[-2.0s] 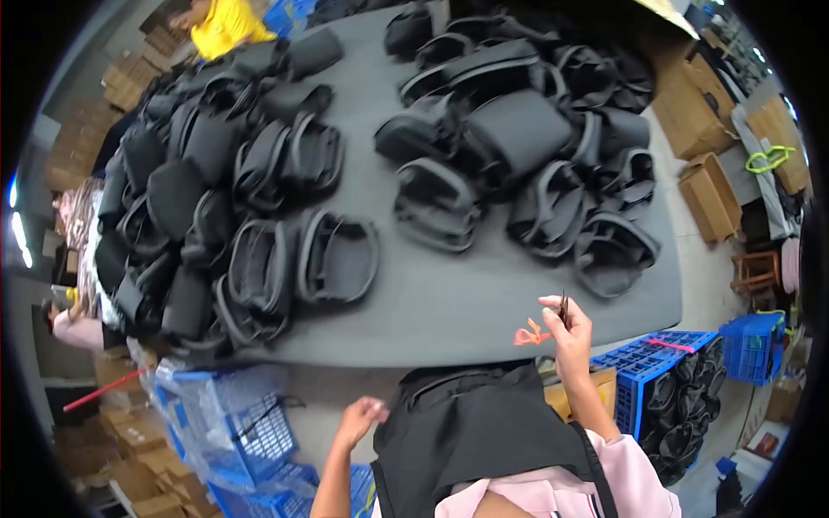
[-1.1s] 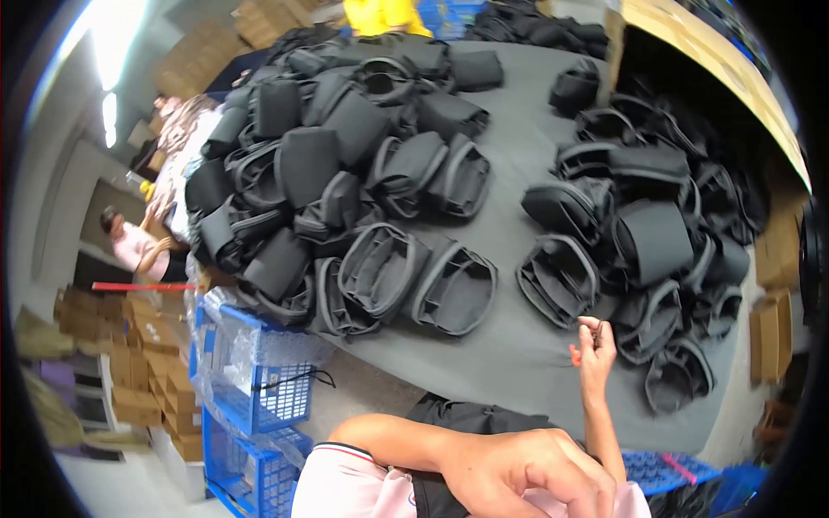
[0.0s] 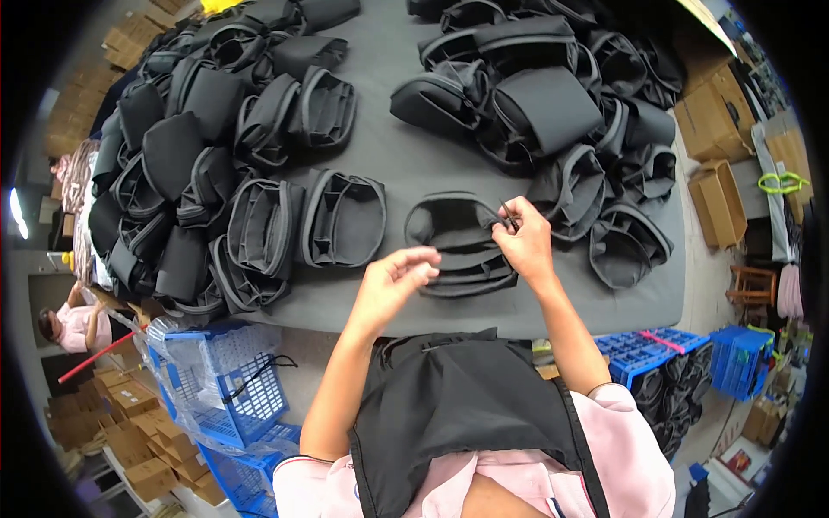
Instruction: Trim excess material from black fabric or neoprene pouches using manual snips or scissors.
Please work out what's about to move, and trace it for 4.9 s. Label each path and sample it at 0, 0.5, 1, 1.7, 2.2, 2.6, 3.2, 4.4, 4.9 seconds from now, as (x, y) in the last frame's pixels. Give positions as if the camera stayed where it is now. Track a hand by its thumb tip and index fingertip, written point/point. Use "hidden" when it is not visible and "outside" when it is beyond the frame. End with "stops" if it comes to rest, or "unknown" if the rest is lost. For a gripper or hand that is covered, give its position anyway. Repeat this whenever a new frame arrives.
thread snips with orange loop: (510, 224) (540, 290) (499, 266) (506, 270) (508, 267) (512, 276) (496, 270) (499, 291) (520, 284)
black zippered fabric pouch: (461, 242) (457, 222) (418, 256) (420, 273) (421, 271) (422, 265) (424, 264) (429, 261) (431, 260)
left hand: (427, 266)/(432, 253) (471, 278)/(457, 240) (471, 272)/(460, 263) (468, 284)/(457, 285) (477, 283)/(460, 289) (476, 274)/(462, 279) (477, 273)/(464, 281) (482, 263)/(461, 277) (483, 266)/(463, 278)
right hand: (501, 226)/(507, 217) (520, 277)/(519, 277) (470, 275)/(474, 275) (487, 280)/(490, 281) (485, 274)/(484, 274) (507, 283)/(509, 265) (502, 280)/(502, 262) (501, 298)/(503, 287) (508, 289)/(512, 276)

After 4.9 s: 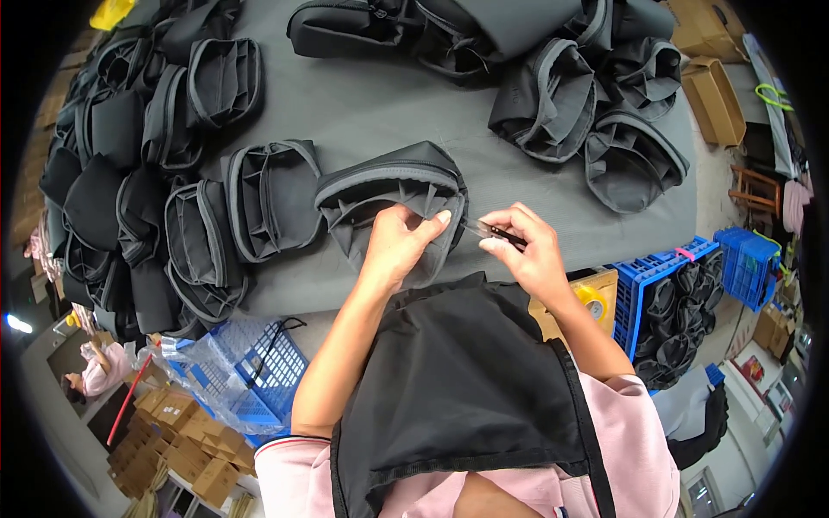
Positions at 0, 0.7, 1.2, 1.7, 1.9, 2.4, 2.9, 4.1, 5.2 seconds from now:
thread snips with orange loop: (499, 233) (463, 236) (469, 248) (474, 271) (464, 273) (494, 267) (482, 270) (450, 183) (457, 225)
black zippered fabric pouch: (392, 207) (392, 211) (402, 243) (397, 230) (403, 235) (419, 248) (422, 251) (384, 225) (381, 220)
left hand: (449, 216)/(429, 233) (428, 277)/(418, 220) (442, 302)/(443, 292) (446, 284)/(441, 264) unknown
right hand: (484, 243)/(487, 224) (447, 242)/(436, 226) (470, 275)/(461, 266) (479, 281)/(481, 258) (478, 282)/(477, 263) (487, 278)/(488, 255) (481, 280)/(483, 260) (425, 200)/(438, 193) (460, 233)/(460, 212)

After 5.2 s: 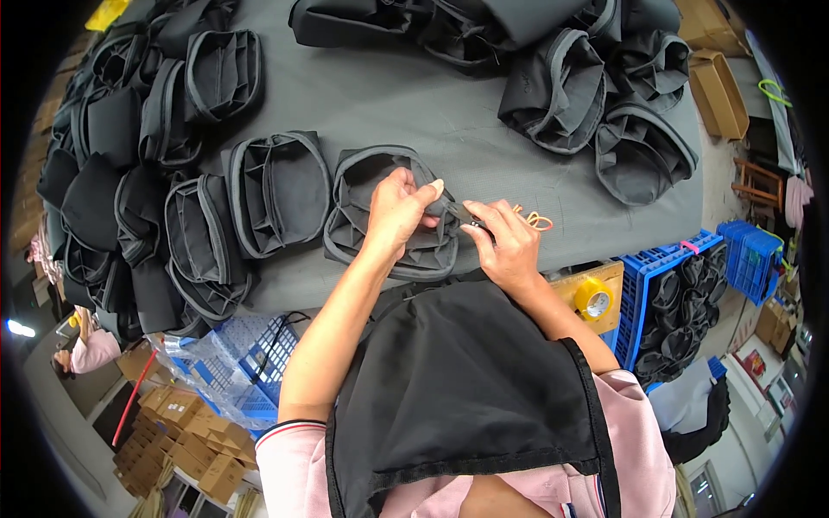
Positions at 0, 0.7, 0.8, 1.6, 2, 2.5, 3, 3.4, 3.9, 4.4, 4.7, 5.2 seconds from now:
thread snips with orange loop: (469, 218) (465, 214) (464, 214) (478, 199) (489, 201) (482, 203) (468, 221) (484, 183) (465, 181) (503, 207) (467, 207) (462, 211)
black zippered fabric pouch: (390, 212) (391, 211) (390, 211) (385, 209) (391, 213) (398, 222) (401, 218) (401, 219) (406, 220) (399, 221) (405, 233) (406, 233)
left hand: (440, 182)/(424, 191) (440, 182)/(424, 193) (439, 182)/(423, 192) (427, 216)/(420, 210) (432, 206)/(423, 205) (436, 215)/(427, 208) (441, 212)/(432, 204) (443, 220)/(436, 208) (463, 229)/(447, 214) (447, 217)/(435, 199) (447, 238)/(436, 218) (443, 243)/(437, 219)
right hand: (471, 226)/(472, 204) (473, 225)/(471, 205) (473, 223)/(472, 205) (458, 212)/(460, 207) (466, 212)/(464, 205) (461, 216)/(463, 209) (478, 231)/(477, 214) (458, 202)/(469, 184) (462, 187)/(471, 179) (488, 212)/(502, 191) (469, 221)/(468, 197) (470, 217)/(469, 199)

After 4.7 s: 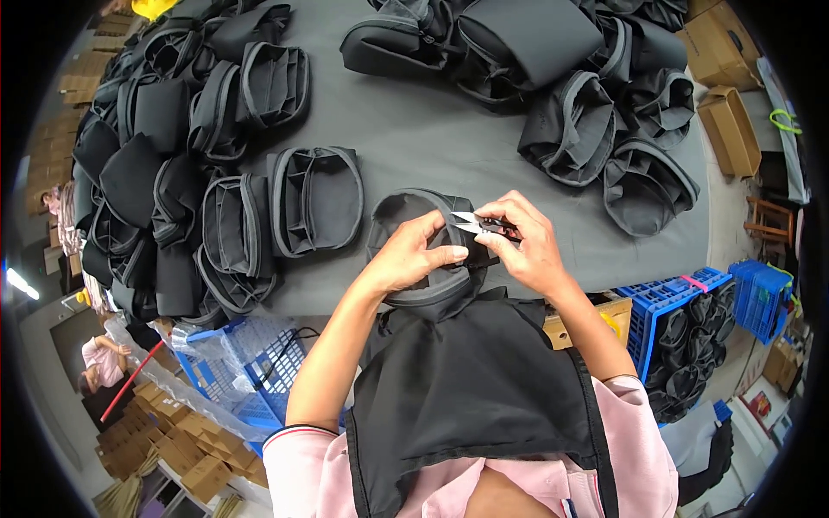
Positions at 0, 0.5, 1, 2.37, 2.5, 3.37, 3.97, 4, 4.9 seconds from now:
thread snips with orange loop: (484, 225) (480, 228) (493, 251) (526, 235) (535, 220) (558, 83) (594, 95) (595, 98) (534, 156)
black zippered fabric pouch: (426, 251) (427, 251) (431, 252) (100, 109) (114, 124) stops
black zippered fabric pouch: (398, 40) (398, 40) (398, 40) (398, 40) (398, 40) (398, 40) (398, 40) (398, 40) (448, 189)
left hand: (465, 253)/(456, 235) (461, 257)/(457, 236) (445, 218)/(446, 224) (82, 177)/(100, 154) (138, 160)/(144, 144) (508, 131)/(492, 86) (484, 77)/(477, 63) (481, 68)/(474, 50) (419, 247)/(413, 245)
right hand: (486, 238)/(486, 217) (487, 235)/(487, 217) (491, 258)/(494, 241) (505, 233)/(506, 224) (517, 211)/(512, 212) (534, 84)/(548, 59) (563, 84)/(555, 86) (566, 90)/(559, 91) (519, 157)/(518, 162)

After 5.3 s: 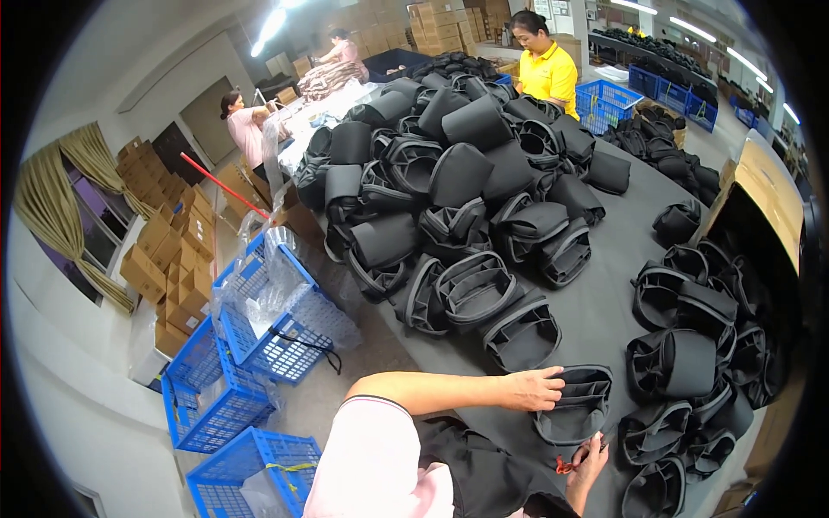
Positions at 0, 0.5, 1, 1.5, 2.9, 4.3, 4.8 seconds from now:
thread snips with orange loop: (601, 444) (588, 439) (589, 437) (570, 443) (570, 457) (570, 446) (568, 445)
black zippered fabric pouch: (573, 404) (563, 402) (555, 406) (533, 407) (532, 404) (530, 409) (528, 410)
left hand: (540, 407)/(543, 403) (567, 412)/(571, 410) (553, 454)/(558, 429) (561, 424)/(547, 423) (556, 421)/(549, 427) (554, 432)/(543, 436) (552, 433)/(541, 436)
right hand: (597, 435)/(594, 438) (576, 429)/(581, 435) (583, 428)/(579, 439) (559, 437)/(553, 446) (558, 457)/(571, 449) (568, 454)/(576, 443) (571, 453)/(577, 444)

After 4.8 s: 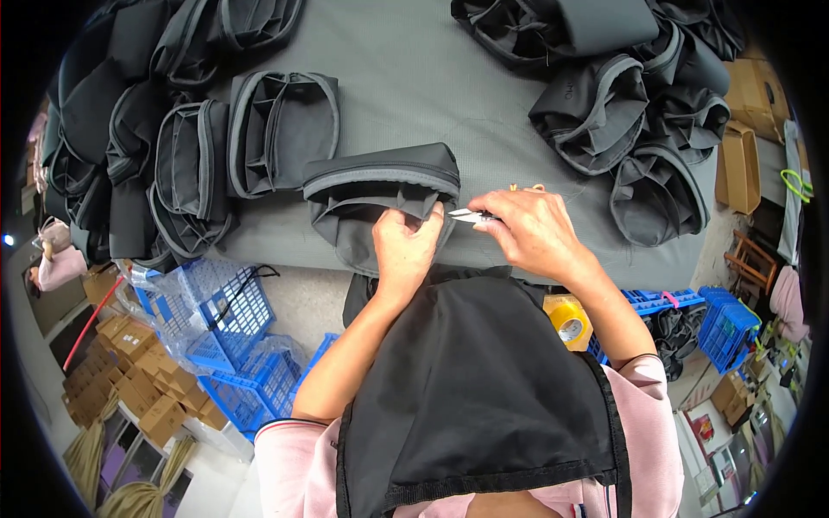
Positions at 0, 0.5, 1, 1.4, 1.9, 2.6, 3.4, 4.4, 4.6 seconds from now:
thread snips with orange loop: (471, 216) (481, 216) (478, 214) (477, 214) (475, 216) (486, 229) (503, 204) (504, 224) (505, 227)
black zippered fabric pouch: (381, 205) (381, 202) (383, 204) (383, 204) (383, 206) (383, 189) (418, 176) (425, 201) (426, 203)
left hand: (438, 208)/(429, 218) (438, 203)/(433, 210) (438, 211)/(428, 221) (438, 207)/(429, 223) (438, 207)/(430, 222) (442, 181)/(425, 201) (474, 193)/(463, 191) (464, 260)/(457, 257) (472, 267)/(464, 269)
right hand: (484, 224)/(482, 207) (484, 225)/(486, 209) (485, 224)/(488, 205) (483, 224)/(484, 207) (486, 224)/(485, 208) (480, 232)/(484, 218) (484, 217)/(482, 197) (485, 238)/(489, 238) (491, 232)/(494, 233)

